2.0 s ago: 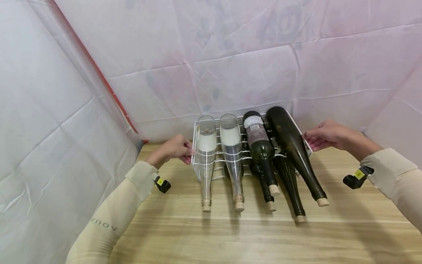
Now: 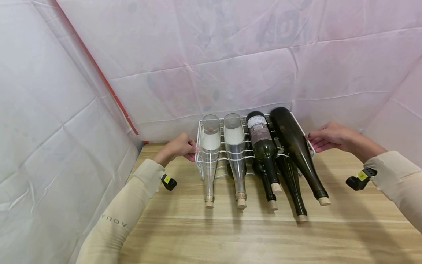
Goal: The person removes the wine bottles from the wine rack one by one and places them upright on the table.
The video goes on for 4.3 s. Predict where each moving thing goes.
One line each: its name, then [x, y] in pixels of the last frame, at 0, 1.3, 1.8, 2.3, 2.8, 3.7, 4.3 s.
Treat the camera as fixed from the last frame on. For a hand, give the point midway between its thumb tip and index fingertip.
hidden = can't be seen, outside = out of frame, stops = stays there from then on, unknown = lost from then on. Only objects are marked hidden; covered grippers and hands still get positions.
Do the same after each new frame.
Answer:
tall tapered dark green wine bottle: [295, 144] [295, 144] [295, 143] [295, 143] [295, 144] [298, 140] [303, 136]
right hand: [316, 140] [309, 137] [303, 144] [299, 148] [300, 150] [309, 135] [309, 131]

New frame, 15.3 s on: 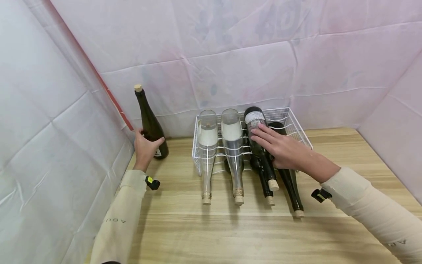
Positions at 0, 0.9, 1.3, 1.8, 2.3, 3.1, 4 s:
dark wine bottle with white and mauve label: [260, 142] [260, 140] [260, 141] [262, 141] [263, 135] [268, 128] [271, 119]
left hand: [158, 133] [156, 133] [157, 134] [155, 132] [153, 129] [150, 126] [168, 116]
right hand: [273, 145] [272, 145] [272, 145] [271, 142] [275, 135] [272, 131] [278, 119]

